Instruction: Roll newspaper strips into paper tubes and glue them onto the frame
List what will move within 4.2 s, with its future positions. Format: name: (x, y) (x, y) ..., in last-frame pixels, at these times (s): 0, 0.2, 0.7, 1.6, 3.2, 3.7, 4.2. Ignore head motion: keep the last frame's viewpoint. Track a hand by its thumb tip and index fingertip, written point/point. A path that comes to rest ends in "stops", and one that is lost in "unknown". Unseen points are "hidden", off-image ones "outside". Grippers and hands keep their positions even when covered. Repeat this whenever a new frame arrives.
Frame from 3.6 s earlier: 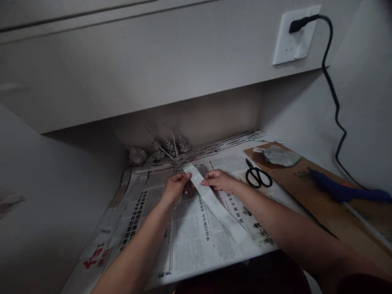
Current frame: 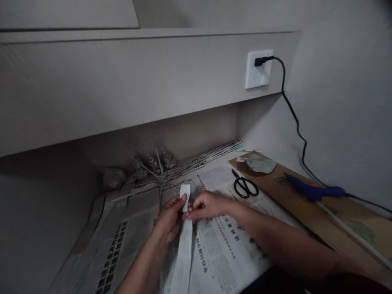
newspaper strip (rolled into a tube): (186, 229) (191, 231) (189, 233) (190, 227) hidden hidden (201, 222)
crumpled damp gray cloth: (260, 165) (260, 165) (250, 162) (256, 168) (251, 157) (256, 158) (253, 163)
left hand: (189, 195)/(188, 198) (191, 200)/(191, 203) (193, 203)/(194, 204) (192, 200)/(194, 201) (253, 151)/(247, 157) (261, 150)/(253, 156) (209, 159)/(210, 155)
right hand: (189, 217)/(193, 220) (224, 167)/(222, 167) (253, 158)/(255, 161) (214, 168)/(211, 172) unknown

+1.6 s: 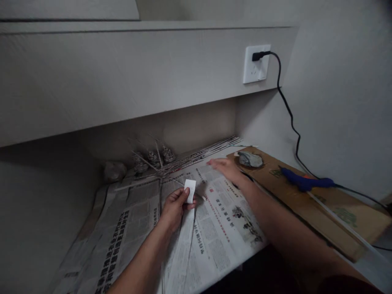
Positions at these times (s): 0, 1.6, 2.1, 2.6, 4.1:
newspaper strip (rolled into a tube): (188, 214) hidden hidden (198, 211) (182, 198)
crumpled damp gray cloth: (251, 160) (247, 152) (252, 152) (249, 157) (249, 157)
left hand: (190, 190)/(192, 192) (249, 145)/(244, 152) (256, 145)/(249, 151) (207, 152)/(208, 149) (186, 191)/(190, 193)

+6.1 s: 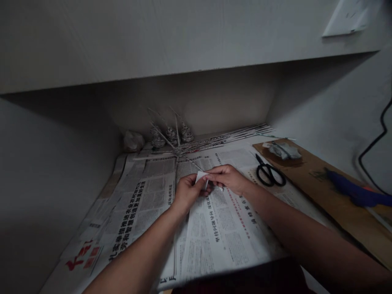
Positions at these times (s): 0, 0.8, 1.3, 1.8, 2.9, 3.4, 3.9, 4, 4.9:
newspaper strip (rolled into a tube): (202, 181) (204, 179) (205, 181) (206, 182) (206, 181) (206, 181) (209, 183) (208, 183) (210, 187)
right hand: (207, 177)/(202, 175) (211, 169)/(207, 172) (209, 171)/(210, 178) (206, 172)/(213, 176) (205, 175)/(211, 178) (206, 175)/(208, 177) stops

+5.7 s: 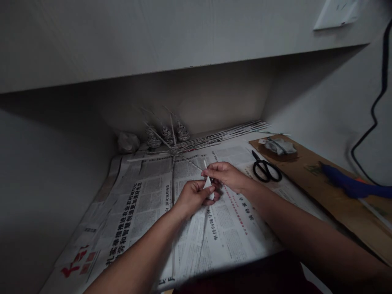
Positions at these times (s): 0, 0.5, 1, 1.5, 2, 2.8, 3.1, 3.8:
right hand: (205, 172)/(206, 176) (205, 173)/(206, 177) (207, 167)/(210, 171) (207, 168)/(208, 172) (207, 167)/(212, 170) (271, 141)/(278, 138) unknown

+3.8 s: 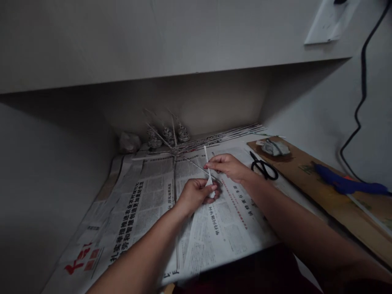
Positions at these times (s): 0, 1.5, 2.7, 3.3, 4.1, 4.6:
right hand: (206, 165)/(206, 167) (206, 172)/(210, 173) (207, 169)/(205, 173) (208, 170)/(206, 173) (208, 169)/(204, 174) (208, 168)/(210, 170)

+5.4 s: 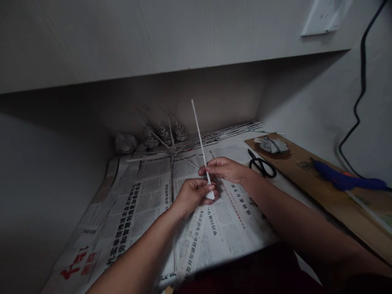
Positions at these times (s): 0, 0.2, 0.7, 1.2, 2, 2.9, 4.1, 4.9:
left hand: (217, 186)/(217, 188) (217, 186)/(218, 189) (218, 187)/(219, 189) (218, 187)/(218, 188) (219, 189)/(220, 194) (220, 191)/(222, 195) (221, 191)/(222, 193) (223, 194)/(223, 196)
right hand: (204, 169)/(200, 172) (205, 167)/(204, 168) (231, 138)/(229, 146) (263, 137)/(269, 141) (208, 169)/(207, 173) (210, 166)/(207, 167) (211, 166)/(205, 170) (210, 166)/(210, 171)

